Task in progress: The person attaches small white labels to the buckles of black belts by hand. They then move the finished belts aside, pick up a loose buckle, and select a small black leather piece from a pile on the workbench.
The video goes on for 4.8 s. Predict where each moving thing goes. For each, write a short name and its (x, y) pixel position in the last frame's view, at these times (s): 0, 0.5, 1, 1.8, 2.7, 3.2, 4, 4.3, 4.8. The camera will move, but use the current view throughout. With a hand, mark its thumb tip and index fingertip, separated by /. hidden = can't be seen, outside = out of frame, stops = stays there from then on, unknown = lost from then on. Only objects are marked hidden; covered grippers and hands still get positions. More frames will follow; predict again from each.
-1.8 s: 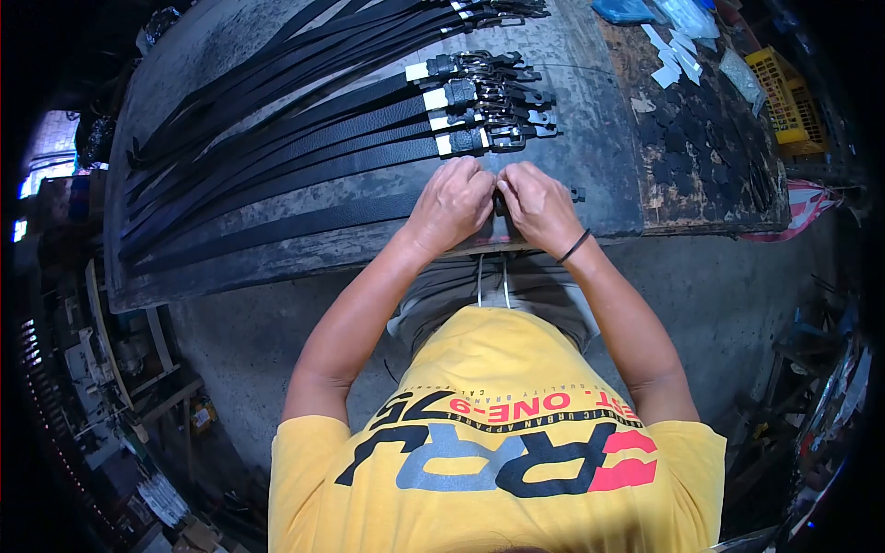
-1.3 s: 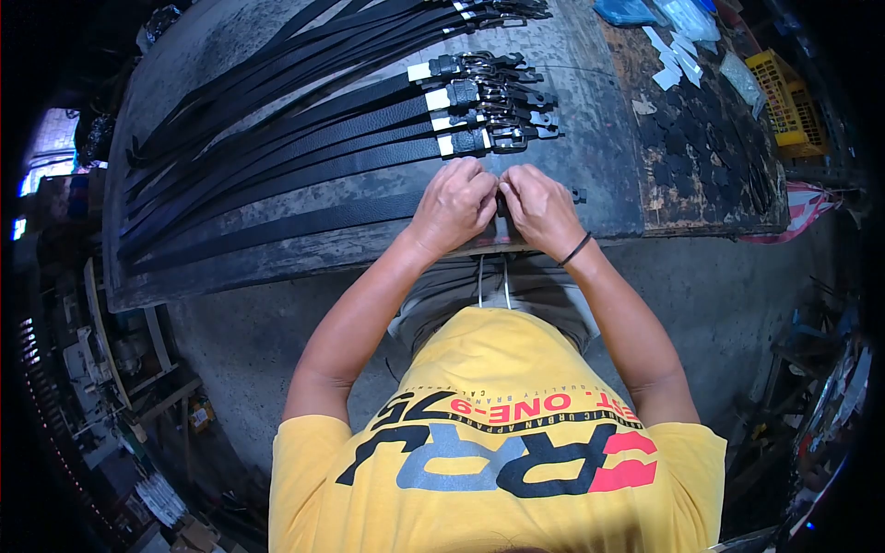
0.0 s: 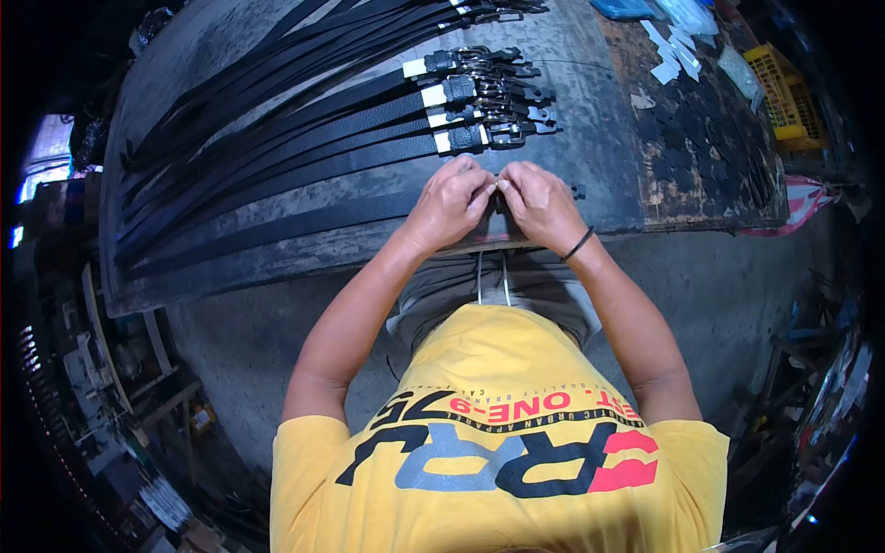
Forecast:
left hand: (487, 188)/(490, 181) (490, 183)/(486, 179) (491, 183)/(487, 180) (488, 189)/(487, 183) (467, 213)/(472, 190) (477, 208)/(486, 195) (488, 203)/(489, 189) (472, 209)/(481, 186) (480, 210)/(489, 188)
right hand: (503, 181)/(507, 182) (506, 178)/(510, 180) (504, 179)/(508, 179) (504, 188)/(510, 185) (507, 195)/(512, 193) (510, 189)/(513, 193) (510, 188)/(515, 192) (510, 191)/(514, 195) (517, 214)/(515, 200)

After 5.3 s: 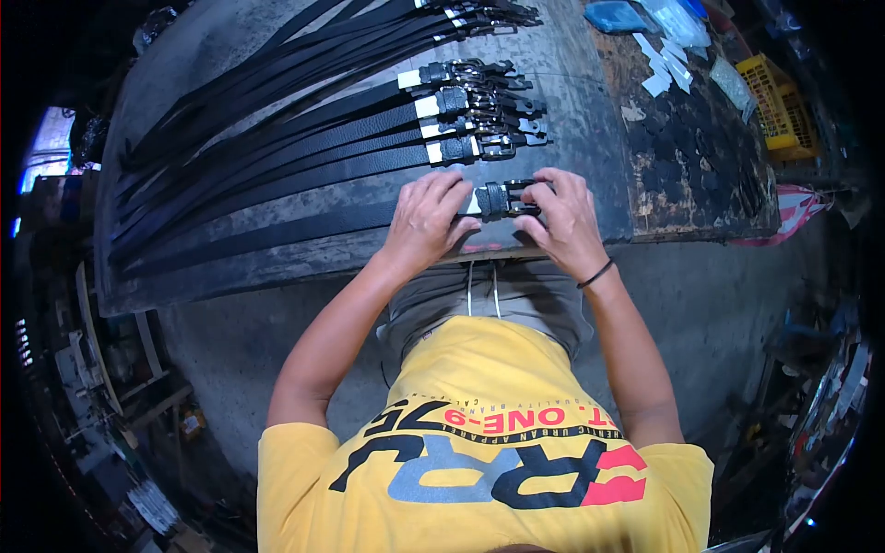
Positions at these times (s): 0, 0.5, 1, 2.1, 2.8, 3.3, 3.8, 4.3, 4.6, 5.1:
black belt with metal buckle: (339, 220) (320, 237) (302, 242) (285, 153) (285, 153) (285, 153) (285, 153) (285, 153) hidden hidden
black belt with metal buckle: hidden hidden hidden (303, 102) (279, 125) (313, 204) (319, 237) (358, 232) (366, 228) (376, 218)
left hand: (470, 219)/(469, 185) (359, 244)/(344, 196) (150, 305)/(130, 279) (240, 206)/(212, 186) (202, 177)/(201, 157) (72, 286)/(63, 258) (385, 211)/(377, 187) (498, 230)/(491, 189) (488, 227)/(488, 188) (497, 229)/(478, 192)
right hand: (529, 215)/(534, 198) (675, 183)/(670, 167) (763, 210)/(768, 195) (490, 47)/(488, 34) (794, 125)/(790, 113) (712, 227)/(716, 218) (551, 216)/(550, 176) (557, 213)/(564, 195) (699, 202)/(694, 194) (685, 166)/(698, 154)

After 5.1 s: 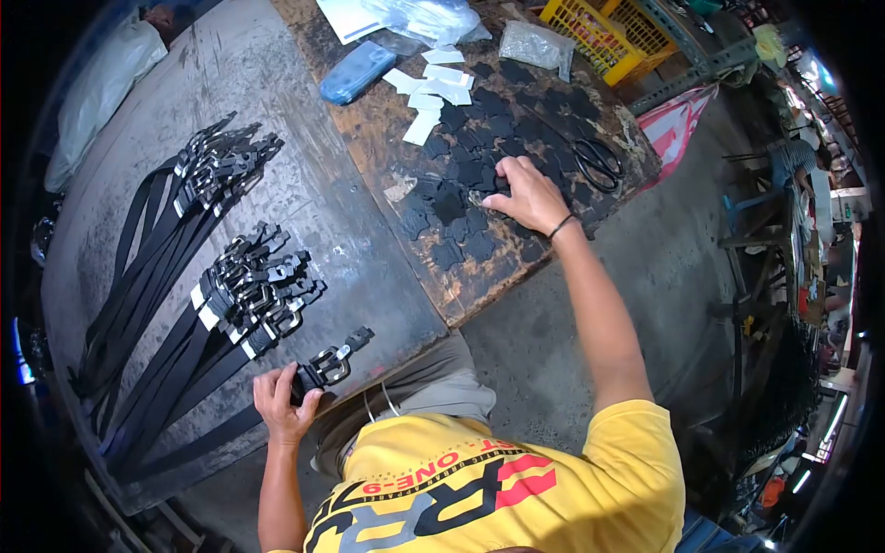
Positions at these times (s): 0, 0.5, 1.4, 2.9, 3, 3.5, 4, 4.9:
black belt with metal buckle: (238, 424) (218, 427) (227, 429) stops
small black leather piece: (503, 184) (499, 153) (374, 275) hidden hidden hidden hidden (274, 401)
black scissors: (590, 158) (590, 158) hidden (622, 143) (617, 147) (621, 155) stops
left hand: (322, 390)/(292, 367) (320, 401)/(291, 372) (265, 439)/(256, 435) (282, 420)/(278, 419) (281, 422)/(276, 422) (284, 465)/(280, 465) (266, 474)/(262, 472) (246, 430)/(240, 423)
right hand: (490, 200)/(504, 173) (498, 164)/(496, 143) (352, 257)/(352, 255) (620, 155)/(631, 145) (617, 154)/(626, 143) (577, 103)/(576, 95) (573, 99)/(576, 92) (299, 338)/(297, 330)

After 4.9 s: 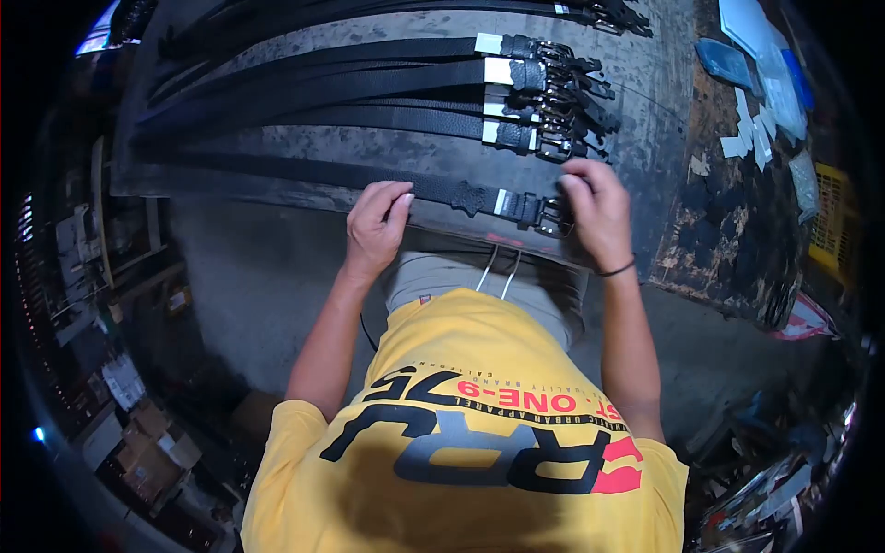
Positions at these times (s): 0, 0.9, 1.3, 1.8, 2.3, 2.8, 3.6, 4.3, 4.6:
black belt with metal buckle: (357, 177) (375, 181) (352, 179) stops
small black leather piece: (470, 198) (461, 198) (449, 187) (476, 163) (480, 164) (480, 165) (495, 167) (502, 169) (505, 169)
left hand: (402, 196)/(403, 185) (466, 208)/(454, 191) (462, 189)/(454, 183) (488, 163)/(485, 155) (483, 165)/(493, 156) (482, 164)/(492, 157) (502, 169)/(505, 162) (513, 170)/(516, 161) (516, 171)/(517, 164)
right hand: (572, 178)/(570, 169) (588, 241)/(594, 234) (764, 194)/(761, 187) (778, 146)/(776, 138) (760, 140)/(767, 129) (765, 143)/(772, 126) (764, 139)/(769, 127) (763, 138)/(769, 125) (777, 130)/(775, 122)

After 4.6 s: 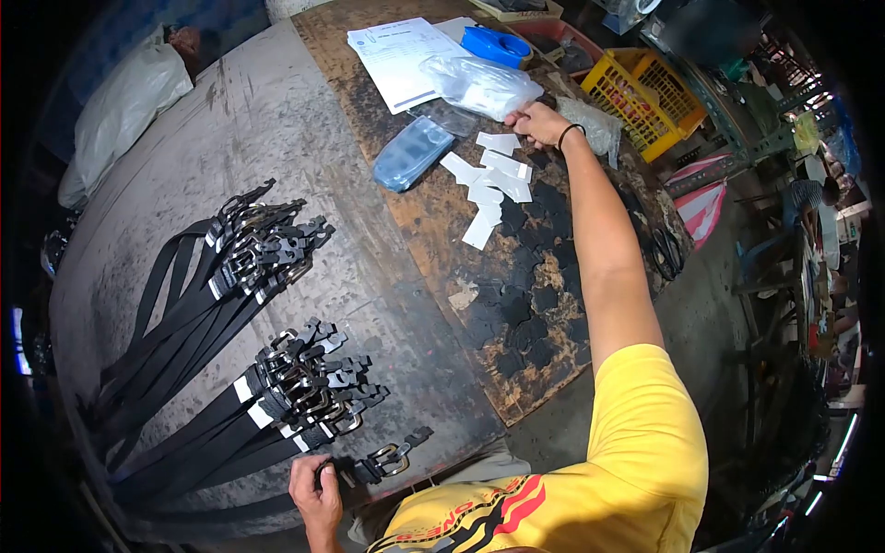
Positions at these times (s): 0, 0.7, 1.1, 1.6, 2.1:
small black leather piece: (319, 476) (338, 439) (461, 377) (348, 424) (318, 437)
small white label: (498, 141) (489, 169) (455, 350) (328, 405) (304, 415)
left hand: (328, 468)/(325, 462) (345, 441)/(347, 434) (458, 382)/(467, 372) (347, 425)/(347, 422) (321, 434)/(319, 432)
right hand: (513, 130)/(507, 123) (498, 161)/(493, 155) (565, 170)/(554, 166) (596, 138)/(592, 133) (613, 124)/(612, 126)

